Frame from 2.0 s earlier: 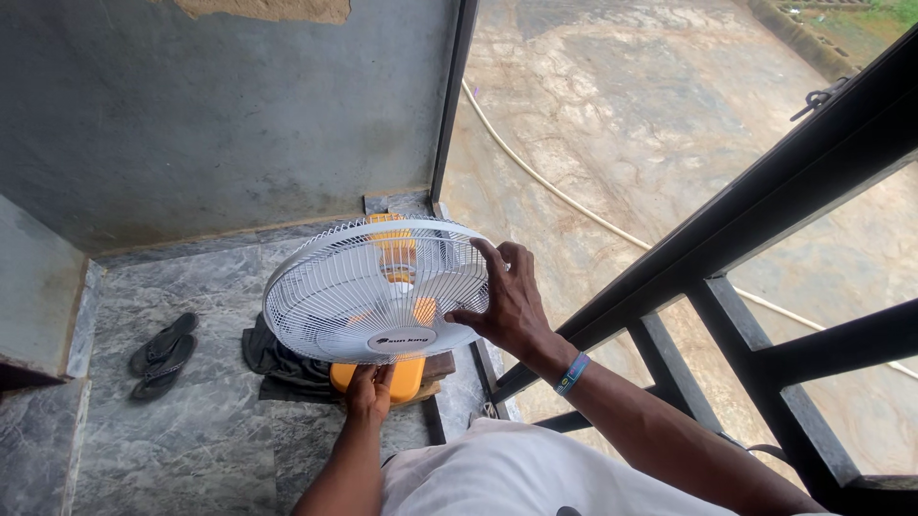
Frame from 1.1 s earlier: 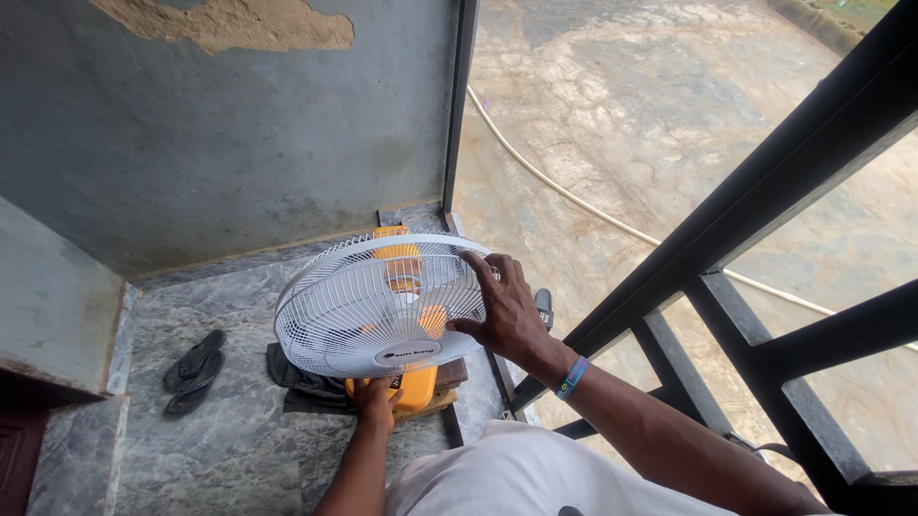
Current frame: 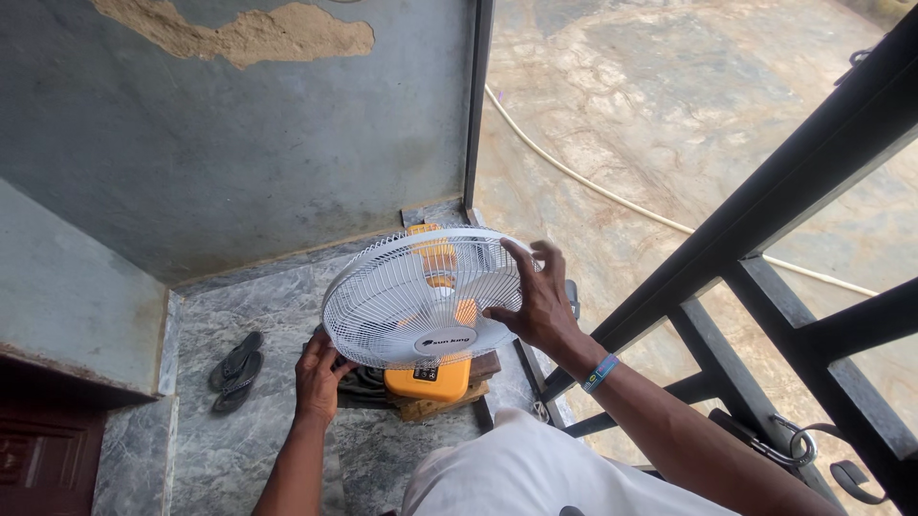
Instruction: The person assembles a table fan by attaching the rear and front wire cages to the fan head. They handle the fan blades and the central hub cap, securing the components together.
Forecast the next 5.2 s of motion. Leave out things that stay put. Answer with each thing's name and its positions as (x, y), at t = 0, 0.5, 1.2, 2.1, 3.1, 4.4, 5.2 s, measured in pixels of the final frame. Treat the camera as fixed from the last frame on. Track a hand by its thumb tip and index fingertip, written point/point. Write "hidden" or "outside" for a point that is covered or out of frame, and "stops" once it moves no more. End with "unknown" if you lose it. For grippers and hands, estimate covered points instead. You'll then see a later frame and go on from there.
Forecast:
left hand: (333, 342)/(335, 328) (340, 346)/(334, 327) (386, 337)/(334, 294) (357, 301)/(351, 278) (383, 322)/(352, 278) (370, 272)/(367, 257) (371, 270)/(369, 253)
right hand: (485, 320)/(503, 241) (490, 318)/(508, 241) (488, 311)/(509, 234) (488, 310)/(513, 224) (488, 313)/(515, 220) (486, 314)/(495, 240) (481, 314)/(496, 246)

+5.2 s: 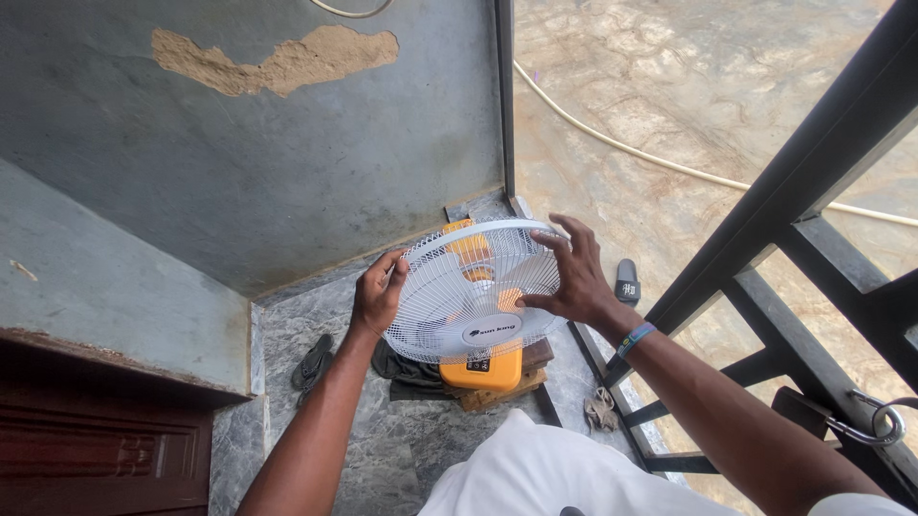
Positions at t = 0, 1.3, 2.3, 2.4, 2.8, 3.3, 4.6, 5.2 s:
white front wire cage: (478, 298) (469, 296) (463, 296) (464, 296) (467, 300) (464, 321) outside outside
left hand: (411, 268)/(409, 252) (365, 279)/(389, 280) (357, 287)/(381, 281) (354, 290)/(380, 283) (361, 323)/(392, 322) (360, 346)/(401, 337) outside outside
right hand: (521, 306)/(532, 237) (508, 306)/(527, 244) (508, 312)/(518, 233) (508, 311)/(518, 233) (505, 310)/(514, 236) (522, 302)/(526, 274) outside outside/(458, 515)

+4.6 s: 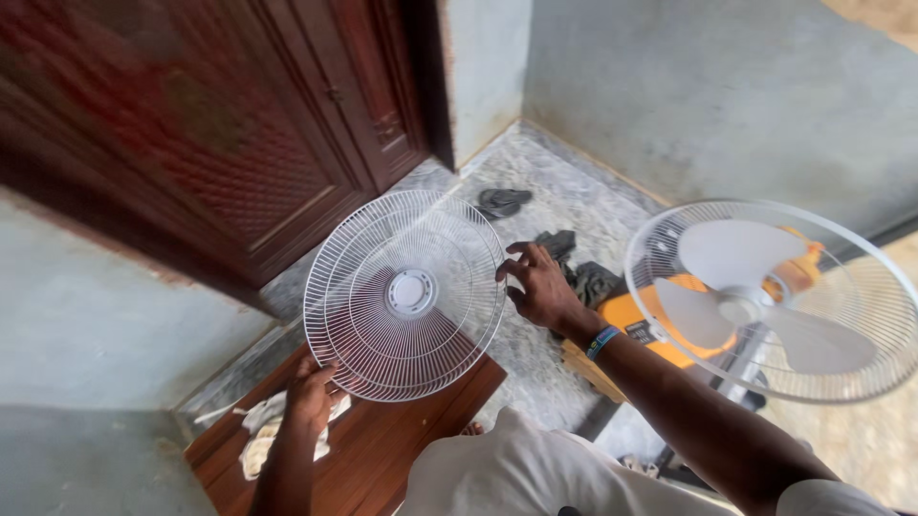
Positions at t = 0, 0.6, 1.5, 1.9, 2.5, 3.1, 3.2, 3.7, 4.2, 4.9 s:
white front wire cage: (407, 294) (338, 345) (333, 383) (343, 365) (372, 288) hidden hidden hidden hidden hidden
white three-blade fan propeller: (743, 301) (743, 301) (743, 301) (743, 301) (758, 281) (746, 240) (745, 237) (757, 231) (752, 228) (748, 235)
round white hub cap: (736, 311) (736, 311) (736, 311) (736, 311) (748, 291) (753, 237) (753, 230) (759, 227) (769, 218) (756, 230)
left hand: (335, 364)/(332, 356) (337, 418)/(320, 411) (308, 428)/(307, 426) (345, 368)/(349, 369) (621, 252)/(611, 249) (661, 234)/(653, 262) (663, 234)/(648, 256) (677, 239)/(647, 253) (672, 235)/(662, 248) (672, 230)/(658, 259)
right hand: (508, 296)/(500, 278) (507, 364)/(502, 339) (579, 427)/(581, 412) (678, 333)/(670, 339) (721, 301)/(707, 296) (702, 262)/(700, 282) (703, 260)/(699, 277) (699, 256)/(699, 272) (698, 248)/(695, 270) (682, 251)/(669, 279)

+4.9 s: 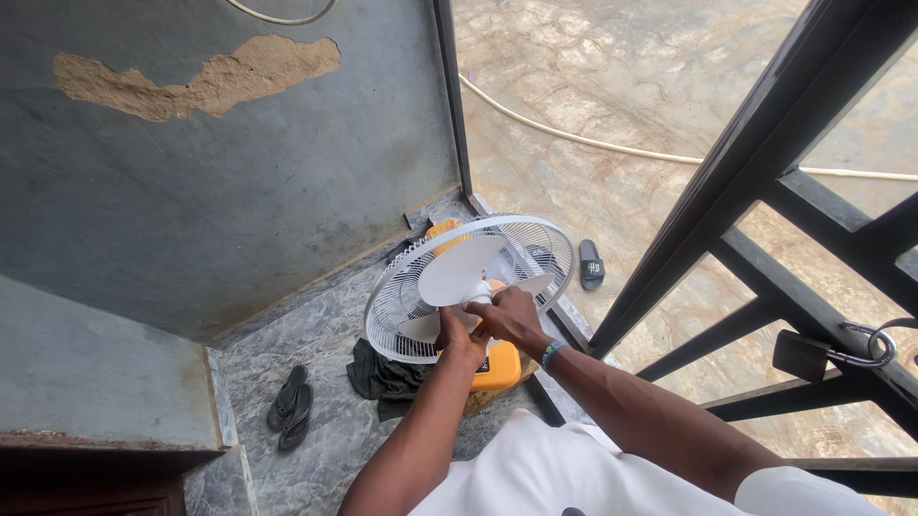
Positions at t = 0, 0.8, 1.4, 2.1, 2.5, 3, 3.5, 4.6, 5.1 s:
left hand: (442, 293)/(462, 305) (447, 288)/(486, 300) (456, 298)/(487, 300) (456, 288)/(491, 292) (450, 295)/(485, 300) (454, 300)/(469, 299) (455, 298)/(449, 295) (460, 298)/(461, 299) (455, 296)/(457, 297)
right hand: (466, 306)/(485, 318) (477, 302)/(480, 321) (488, 299)/(499, 320) (486, 294)/(484, 314) (493, 297)/(497, 298) (493, 302)/(496, 294) (471, 297)/(495, 289) (482, 288)/(499, 277) (489, 288)/(500, 278)

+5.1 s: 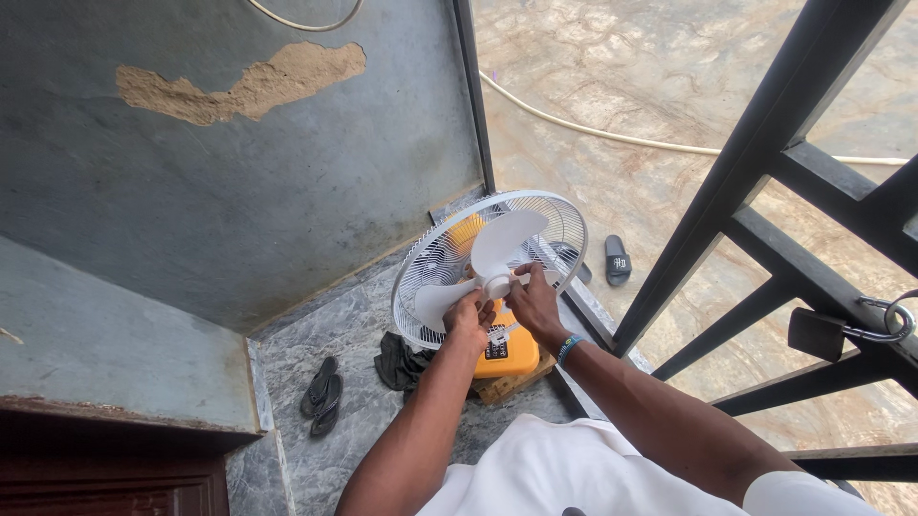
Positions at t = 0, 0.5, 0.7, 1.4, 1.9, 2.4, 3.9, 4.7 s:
white three-blade fan propeller: (492, 278) (493, 277) (494, 277) (492, 277) (491, 279) (490, 280) (501, 299) (501, 299)
round white hub cap: (498, 287) (498, 286) (498, 285) (498, 286) (499, 288) (498, 289) (578, 266) (815, 196)
left hand: (477, 288)/(479, 289) (481, 286)/(482, 286) (481, 286)/(479, 285) (484, 288)/(485, 287) (484, 287)/(483, 286) (484, 286)/(483, 285) (592, 287)/(572, 253) (828, 224)/(803, 173)
right hand: (509, 279)/(521, 270) (501, 275)/(514, 282) (498, 279)/(514, 299) (496, 282)/(514, 281) (506, 275)/(511, 282) (508, 278)/(514, 279) (602, 268)/(595, 254) (854, 238)/(786, 232)

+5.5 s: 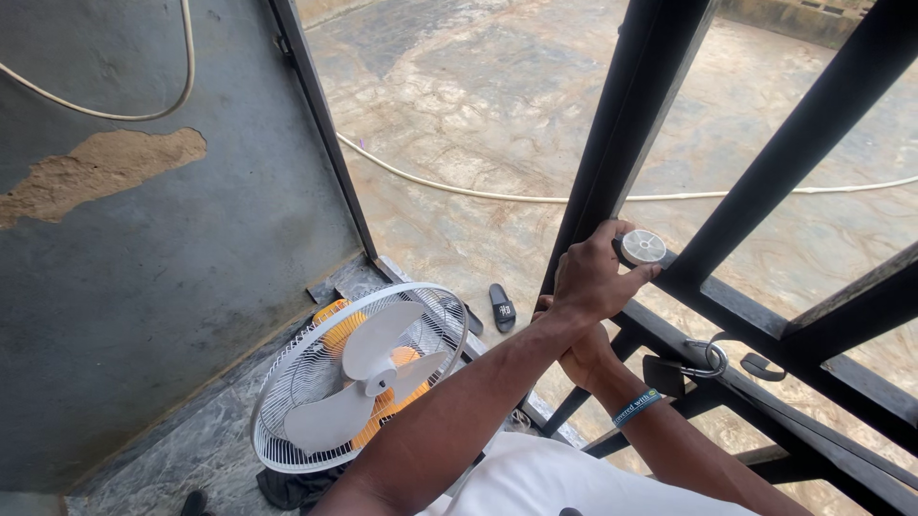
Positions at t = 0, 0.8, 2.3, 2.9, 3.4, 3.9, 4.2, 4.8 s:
white three-blade fan propeller: (376, 381) (376, 381) (376, 381) (352, 391) (346, 378) (341, 381) (344, 381) (351, 370)
round white hub cap: (643, 248) (633, 223) (614, 240) stops
left hand: (658, 268)/(630, 225) (648, 244)/(620, 206) (453, 360)/(440, 345) (289, 249)/(278, 253) (349, 292)/(356, 290) (327, 309)/(323, 286) (333, 321)/(329, 301) (337, 329)/(339, 297)
right hand: (552, 298)/(542, 299) (559, 309)/(548, 300) (449, 350)/(441, 337) (370, 359)/(398, 336) (342, 385)/(381, 348) (335, 396)/(364, 356) (338, 406)/(355, 367) (346, 399)/(345, 376)

